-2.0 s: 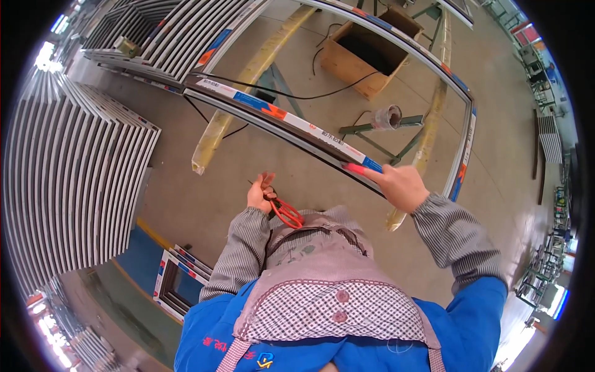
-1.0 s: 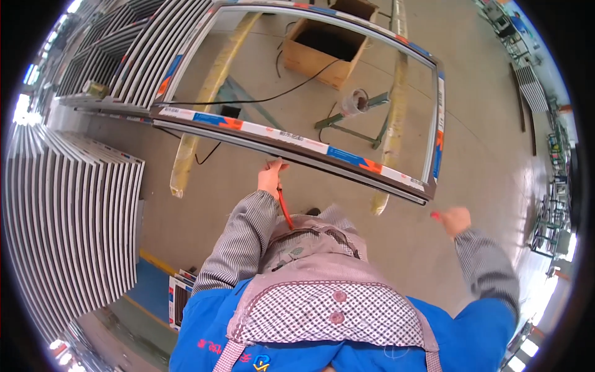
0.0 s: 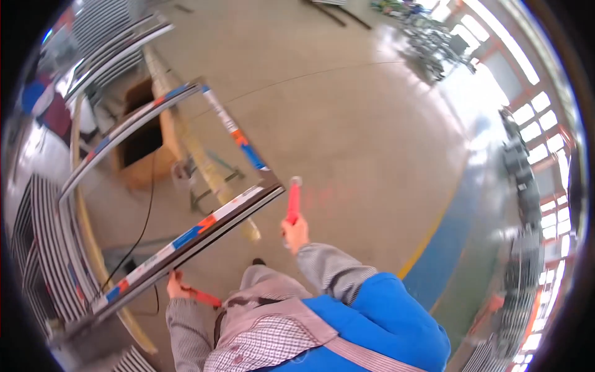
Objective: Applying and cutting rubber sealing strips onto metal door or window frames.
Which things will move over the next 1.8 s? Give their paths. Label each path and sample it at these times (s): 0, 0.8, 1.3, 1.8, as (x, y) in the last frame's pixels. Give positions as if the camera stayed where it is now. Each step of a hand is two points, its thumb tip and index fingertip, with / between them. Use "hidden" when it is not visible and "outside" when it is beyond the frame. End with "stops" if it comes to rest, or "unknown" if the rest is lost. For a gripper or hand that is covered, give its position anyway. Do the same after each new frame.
red-handled scissors: (200, 296) outside outside (77, 339)
red double-wheel spline roller: (294, 208) (134, 295) (92, 277) (75, 293)
left hand: (172, 269)/(179, 271) outside (94, 368)/(95, 366) (67, 319)/(70, 317)
right hand: (285, 222)/(288, 220) (137, 307)/(138, 304) (95, 288)/(97, 283) (78, 302)/(79, 297)

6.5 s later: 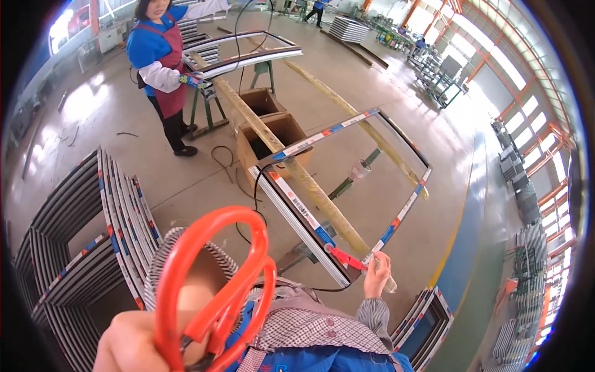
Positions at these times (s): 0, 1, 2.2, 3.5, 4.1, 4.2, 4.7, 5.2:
red-handled scissors: hidden (270, 286) (280, 272) (306, 315) (303, 305) (301, 302) (291, 284) (293, 283)
black rubber sealing strip: (258, 209) (258, 209) (258, 209) (295, 246) (266, 236) (263, 236) (248, 237) (246, 240)
right hand: (374, 260)/(377, 255) (373, 272)/(376, 269) (297, 285)/(298, 274) (345, 289)/(339, 291) (346, 290)/(339, 292) (347, 290)/(339, 293) (351, 288)/(344, 290) (352, 288)/(345, 291)

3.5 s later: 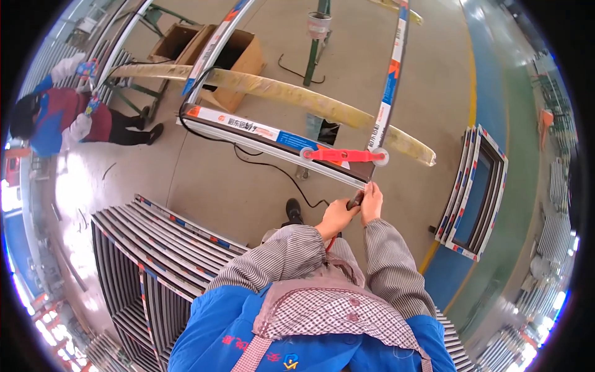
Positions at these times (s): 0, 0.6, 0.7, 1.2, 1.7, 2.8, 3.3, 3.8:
red-handled scissors: (335, 237) (325, 227) (320, 226) (295, 215) (294, 215) (289, 221) (289, 221) (283, 221)
black rubber sealing strip: (274, 167) (239, 174) (237, 176) (230, 183) (232, 185) (223, 176) stops
left hand: (359, 208)/(351, 208) (328, 185)/(329, 189) (315, 181)/(319, 184) (278, 186)/(286, 181) (276, 184)/(284, 180) (277, 183)/(285, 181) (276, 183)/(285, 179) (269, 183)/(276, 180)
right hand: (369, 182)/(362, 187) (371, 182)/(363, 188) (372, 181)/(364, 187) (377, 175)/(370, 180) (378, 173)/(372, 178) (373, 175)/(364, 181) stops

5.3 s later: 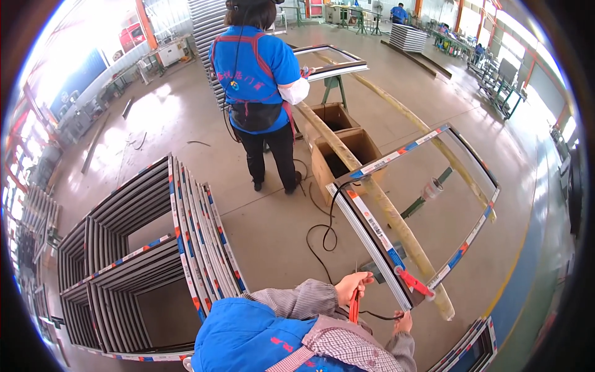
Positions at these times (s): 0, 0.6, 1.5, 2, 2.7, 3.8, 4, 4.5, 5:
red-handled scissors: (354, 301) (355, 300) (357, 317) (380, 349) (387, 329) (403, 353) (406, 349) (403, 343) (402, 341)
black rubber sealing strip: (315, 255) (315, 253) (338, 248) (338, 248) (375, 276) (369, 270) (369, 276) (366, 283) (363, 281)
left hand: (365, 275)/(370, 276) (367, 275)/(372, 277) (372, 286)/(376, 289) (387, 315)/(388, 315) (394, 321)/(393, 324) (393, 322)/(396, 322) (393, 321)/(398, 319) (398, 320)/(401, 318) (398, 319)/(400, 316)
right hand: (409, 311)/(403, 312) (408, 311)/(401, 313) (382, 325)/(383, 321) (383, 344)/(371, 349) (398, 327)/(382, 329) (398, 351)/(395, 359) (404, 347)/(399, 357) (404, 339)/(397, 351) (401, 339)/(398, 349)

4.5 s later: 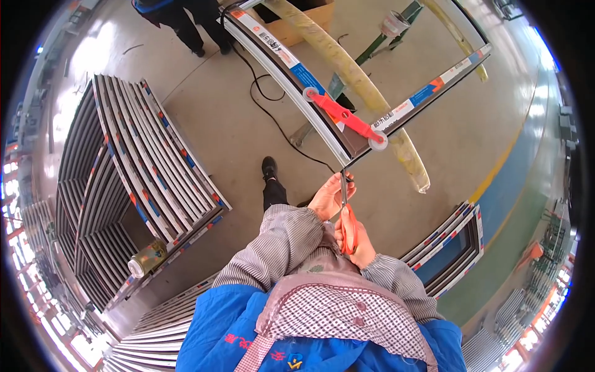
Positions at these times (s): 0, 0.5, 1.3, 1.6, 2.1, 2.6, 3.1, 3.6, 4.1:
red-handled scissors: (347, 217) (347, 214) (318, 198) (314, 189) (315, 187) (314, 189) (315, 199) (315, 192) (326, 202)
black rubber sealing strip: (274, 121) (270, 119) (258, 117) (249, 107) (248, 104) (249, 102) (254, 110) (265, 98) (272, 101)
left hand: (341, 179)/(346, 176) (342, 177)/(345, 173) (302, 168)/(311, 169) (299, 159)/(304, 157) (306, 159)/(312, 157) (306, 161)/(312, 161) (306, 171)/(313, 170) (316, 151)/(320, 150) (336, 165)/(336, 167)
right hand: (346, 210)/(339, 229) (344, 209)/(343, 225) (318, 202)/(328, 198) (310, 195)/(320, 192) (312, 192)/(321, 192) (313, 195)/(320, 193) (314, 206)/(321, 204) (357, 160)/(352, 168) (352, 161)/(353, 171)

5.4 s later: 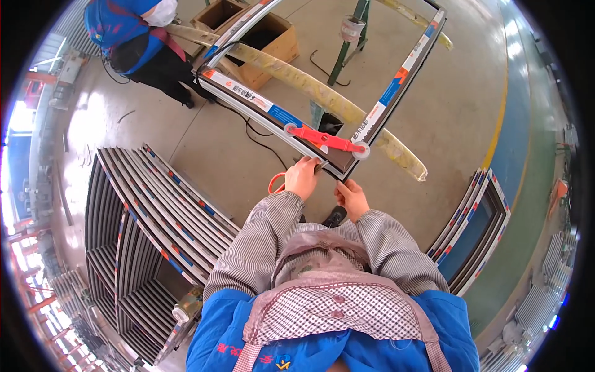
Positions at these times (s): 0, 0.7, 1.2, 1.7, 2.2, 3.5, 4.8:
red-handled scissors: (281, 182) (288, 187) (328, 176) (302, 182) (274, 156) (206, 99) (208, 106)
red double-wheel spline roller: (325, 139) (325, 139) (325, 139) (318, 138) (346, 185) (251, 116) (188, 80)
metal window frame with printed tape: (325, 70) (325, 70) (325, 70) (325, 70) (325, 70) (296, 45) (265, 34)
black rubber sealing strip: (260, 142) (256, 143) (262, 146) (250, 151) (241, 125) (198, 80) (207, 77)
left hand: (319, 171)/(318, 163) (321, 171)/(318, 164) (339, 178)/(336, 182) (279, 149)/(288, 155) (258, 119)/(259, 119) (191, 73)/(193, 77) (209, 79)/(212, 77)
right hand: (338, 185)/(337, 187) (337, 176)/(340, 180) (348, 179)/(344, 189) (363, 158)/(346, 133) (374, 196)/(361, 180) (279, 119)/(272, 117) (213, 79)/(207, 78)

